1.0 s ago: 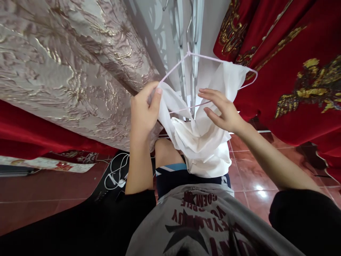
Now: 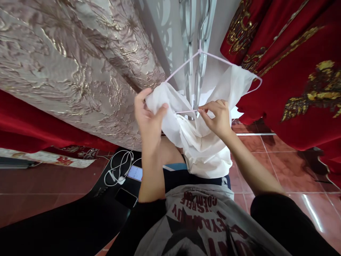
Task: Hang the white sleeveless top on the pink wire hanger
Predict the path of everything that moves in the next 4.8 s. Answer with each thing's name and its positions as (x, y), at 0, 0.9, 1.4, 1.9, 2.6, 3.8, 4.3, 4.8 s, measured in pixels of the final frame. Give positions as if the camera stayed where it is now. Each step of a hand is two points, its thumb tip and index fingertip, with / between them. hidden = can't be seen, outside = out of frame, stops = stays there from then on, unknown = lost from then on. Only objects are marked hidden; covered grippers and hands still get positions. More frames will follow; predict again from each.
white sleeveless top: (204, 139) (208, 141) (210, 138) (212, 141) (204, 142) (204, 141) (211, 134) (200, 137)
pink wire hanger: (200, 82) (196, 84) (195, 83) (193, 84) (204, 82) (211, 81) (202, 81) (200, 79)
left hand: (170, 104)/(152, 91) (169, 111)/(173, 113) (170, 111)/(174, 114) (163, 110)/(168, 114) (164, 131)/(159, 125) (171, 99)/(173, 95) (160, 97)/(167, 97) unknown
right hand: (198, 110)/(199, 112) (205, 114)/(199, 110) (222, 94)/(230, 100) (302, 93)/(278, 84) (221, 103)/(216, 110) (237, 111)/(227, 109) (268, 79)/(257, 75) (241, 84)/(234, 88)

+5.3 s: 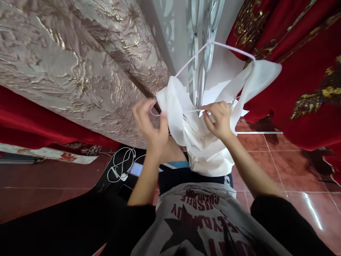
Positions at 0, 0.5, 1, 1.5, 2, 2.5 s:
white sleeveless top: (204, 139) (205, 140) (207, 140) (205, 140) (202, 143) (212, 139)
left hand: (168, 114)/(156, 105) (181, 119)/(175, 113) (189, 121)/(178, 112) (156, 105)/(160, 107) (158, 120)/(166, 117) (176, 114)/(180, 120)
right hand: (206, 112)/(200, 110) (202, 115)/(194, 113) (201, 115)/(198, 114) (203, 116)/(200, 116) (200, 117)/(194, 115) (250, 107)/(263, 97)

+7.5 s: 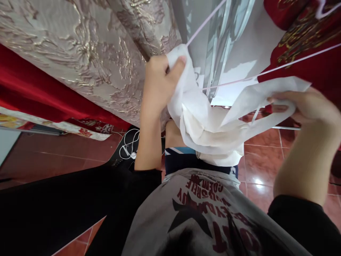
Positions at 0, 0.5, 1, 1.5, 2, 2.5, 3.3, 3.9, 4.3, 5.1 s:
white sleeveless top: (216, 128) (226, 120) (224, 120) (219, 120) (214, 125) (212, 126) (216, 126) (213, 129) (224, 126) (226, 126)
pink wire hanger: (240, 36) (253, 32) (232, 39) (230, 39) (228, 48) (228, 49) (228, 49) (225, 49) stops
left hand: (187, 58)/(168, 82) (187, 67)/(166, 82) (183, 54)/(168, 75) (180, 53)/(168, 57) (188, 108)/(171, 99) (190, 99)/(182, 95) (185, 80)/(177, 79) (156, 93)/(157, 85) (183, 85)/(187, 96) (189, 88)/(190, 98)
right hand: (264, 95)/(278, 96) outside (289, 55)/(299, 16) (244, 68)/(235, 65) (211, 95)/(211, 96) (212, 93)/(213, 97) (214, 95)/(215, 100) (215, 97)/(212, 96) (268, 96)/(281, 83) (266, 89)/(260, 90)

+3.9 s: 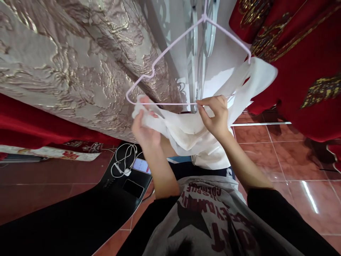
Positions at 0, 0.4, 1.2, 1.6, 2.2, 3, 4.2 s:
white sleeveless top: (202, 135) (211, 132) (214, 132) (213, 132) (212, 132) (218, 126) (208, 135)
pink wire hanger: (201, 64) (197, 64) (199, 64) (200, 64) (199, 64) (201, 64) (210, 63)
left hand: (142, 108)/(143, 100) (166, 100)/(173, 108) (172, 102)/(176, 109) (168, 99)/(176, 110) (168, 99)/(175, 109) (169, 99)/(175, 109) (181, 110)/(180, 108)
right hand: (200, 105)/(197, 105) (244, 102)/(252, 91) (243, 94)/(239, 95) (244, 96)/(242, 101) (243, 82)/(246, 91) (301, 78)/(305, 84) (215, 94)/(222, 101)

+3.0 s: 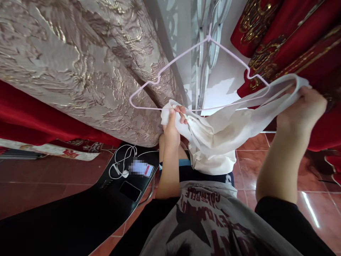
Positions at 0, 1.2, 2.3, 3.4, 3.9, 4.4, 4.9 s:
white sleeveless top: (218, 132) (208, 140) (201, 136) (206, 135) (216, 132) (208, 131) (207, 130)
pink wire hanger: (205, 75) (213, 74) (213, 74) (216, 73) (207, 72) (208, 73) (206, 69)
left hand: (174, 104)/(179, 113) (185, 114)/(183, 113) (147, 100)/(143, 103) (168, 90)/(175, 92) (155, 82)/(158, 89) (160, 79)/(162, 92) (167, 75)/(158, 93)
right hand: (295, 91)/(298, 97) (216, 102)/(222, 108) (219, 102)/(223, 104) (227, 104)/(224, 108) (280, 87)/(277, 85) (262, 91)/(251, 65) (264, 106)/(255, 98)

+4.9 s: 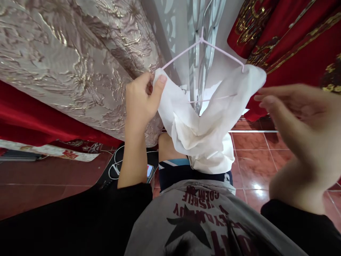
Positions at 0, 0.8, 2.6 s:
white sleeveless top: (204, 129) (205, 135) (214, 132)
left hand: (164, 77)/(156, 94) (188, 118)/(178, 114) (171, 108)/(175, 117)
right hand: (256, 105)/(247, 97) (202, 106)/(203, 106) (244, 96)/(250, 86)

